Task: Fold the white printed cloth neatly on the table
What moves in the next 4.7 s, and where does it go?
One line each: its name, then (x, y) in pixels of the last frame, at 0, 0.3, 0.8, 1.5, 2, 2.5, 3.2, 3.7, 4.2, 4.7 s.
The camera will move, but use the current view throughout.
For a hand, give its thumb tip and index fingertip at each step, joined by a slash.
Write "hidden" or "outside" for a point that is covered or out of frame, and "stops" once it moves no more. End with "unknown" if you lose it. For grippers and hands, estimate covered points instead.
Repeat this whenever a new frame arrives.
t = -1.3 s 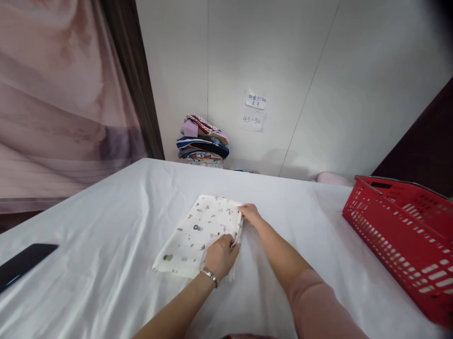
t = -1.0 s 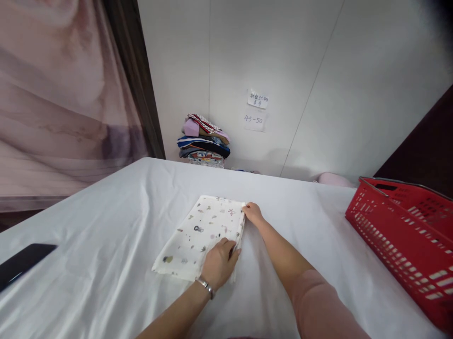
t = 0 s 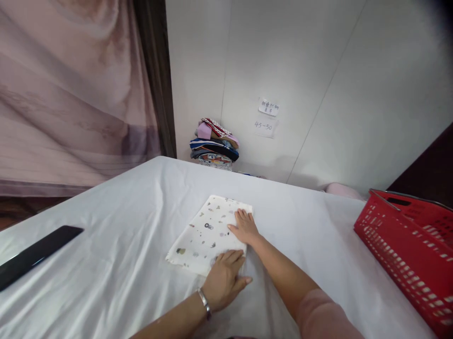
white printed cloth: (213, 233) (216, 236) (225, 248) (226, 249) (227, 248) (225, 247) (226, 249) (235, 258) (239, 255) (237, 255)
left hand: (249, 279)/(250, 260) (194, 230)/(192, 225) (198, 264)/(195, 258) (223, 221)/(216, 210) (219, 218)/(210, 207) (215, 222)/(206, 210) (205, 275)/(195, 257) (196, 262)/(198, 251) (194, 231)/(200, 224) (194, 230)/(201, 220)
right hand: (229, 225)/(235, 212) (233, 224)/(239, 213) (236, 234)/(236, 219) (228, 219)/(235, 208) (228, 224)/(236, 211) (233, 238)/(241, 223) (258, 264)/(260, 244) (258, 266)/(257, 246) (235, 299)/(232, 271) (235, 300)/(231, 272)

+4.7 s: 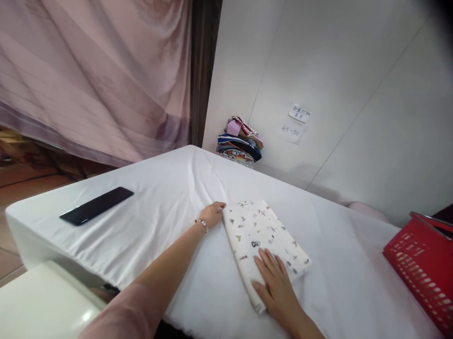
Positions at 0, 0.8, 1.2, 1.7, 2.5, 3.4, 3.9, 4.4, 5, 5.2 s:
left hand: (220, 213)/(226, 206) (224, 215)/(229, 207) (225, 213)/(228, 212) (223, 213)/(227, 211) (229, 208)/(228, 212) (229, 208)/(229, 213) (228, 207)/(228, 213) stops

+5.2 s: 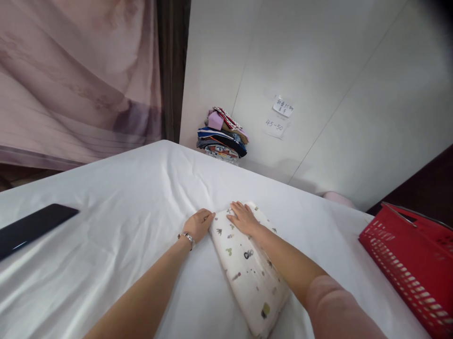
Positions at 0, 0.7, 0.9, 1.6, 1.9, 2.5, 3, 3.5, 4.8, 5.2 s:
white printed cloth: (249, 254) (248, 254) (247, 253) (250, 249) (252, 249) (253, 252) (256, 251) (266, 262) (251, 259) (252, 248)
left hand: (213, 214)/(213, 222) (214, 214)/(213, 222) (214, 214)/(213, 221) (212, 215)/(209, 209) (213, 214)/(208, 210) outside/(269, 303) (259, 310)/(271, 299) (283, 320)/(285, 303) unknown
right hand: (228, 216)/(229, 205) (242, 213)/(245, 201) (245, 216)/(246, 206) (293, 235)/(286, 233) (310, 257)/(305, 263) (298, 261)/(299, 265) (301, 263)/(294, 254) (302, 324)/(291, 299) (290, 239)/(287, 234) (282, 235)/(288, 223)

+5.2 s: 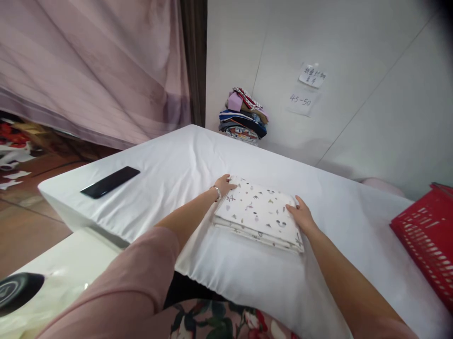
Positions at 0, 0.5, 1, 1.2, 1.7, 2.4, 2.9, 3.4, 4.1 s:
left hand: (238, 187)/(231, 175) (223, 218)/(226, 214) (224, 222)/(226, 223) (224, 224)/(228, 221) (225, 225)/(228, 223) (239, 230)/(238, 231) (242, 217)/(242, 204) (240, 219)/(240, 205) (246, 193)/(241, 181)
right hand: (288, 204)/(297, 196) (284, 240)/(278, 233) (290, 244)/(282, 240) (290, 249)/(282, 239) (290, 248)/(283, 242) (279, 243)/(273, 243) (278, 244)/(274, 246) (269, 204)/(273, 194) (269, 206)/(274, 198)

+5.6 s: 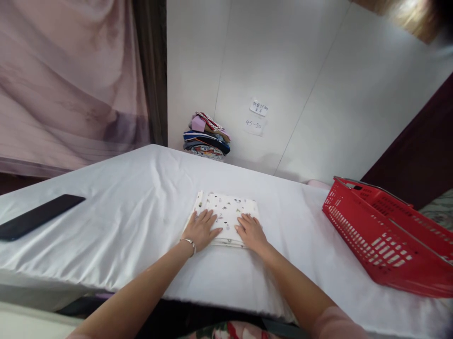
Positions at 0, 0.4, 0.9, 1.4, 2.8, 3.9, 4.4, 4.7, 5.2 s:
white printed cloth: (226, 218) (225, 218) (226, 219) (229, 219) (241, 229) (243, 228) (240, 228) (240, 228) (238, 224)
left hand: (221, 230)/(218, 218) (215, 244)/(216, 225) (205, 237)/(219, 231) (195, 214)/(192, 211) (210, 218)/(209, 221) (206, 206)/(207, 206) (203, 204)/(205, 206) (203, 199)/(205, 207) (210, 201)/(206, 206)
right hand: (237, 226)/(236, 220) (247, 236)/(243, 228) (242, 205)/(242, 196) (251, 224)/(255, 226) (217, 214)/(214, 217) (220, 222)/(214, 219) (216, 225)/(210, 217) (214, 225)/(209, 218) (212, 272)/(208, 254)

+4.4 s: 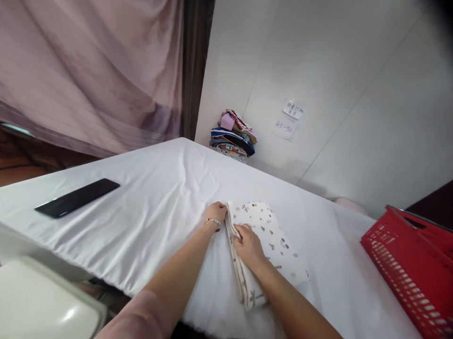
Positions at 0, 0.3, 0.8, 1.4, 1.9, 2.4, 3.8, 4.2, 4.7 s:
white printed cloth: (263, 247) (263, 246) (263, 243) (262, 246) (262, 245) (261, 244) (254, 252) (256, 252) (260, 247)
left hand: (225, 209)/(227, 210) (226, 203)/(227, 212) (233, 207)/(228, 211) (231, 206)/(228, 211) (229, 205)/(228, 211) (229, 205)/(228, 211) (239, 217)/(240, 209) stops
right hand: (238, 237)/(232, 226) (236, 237)/(231, 227) (231, 296)/(228, 272) (243, 326)/(241, 283) (222, 325)/(223, 278) (214, 287)/(222, 251) (259, 220)/(260, 213) (262, 205)/(264, 204) (262, 202)/(264, 192)

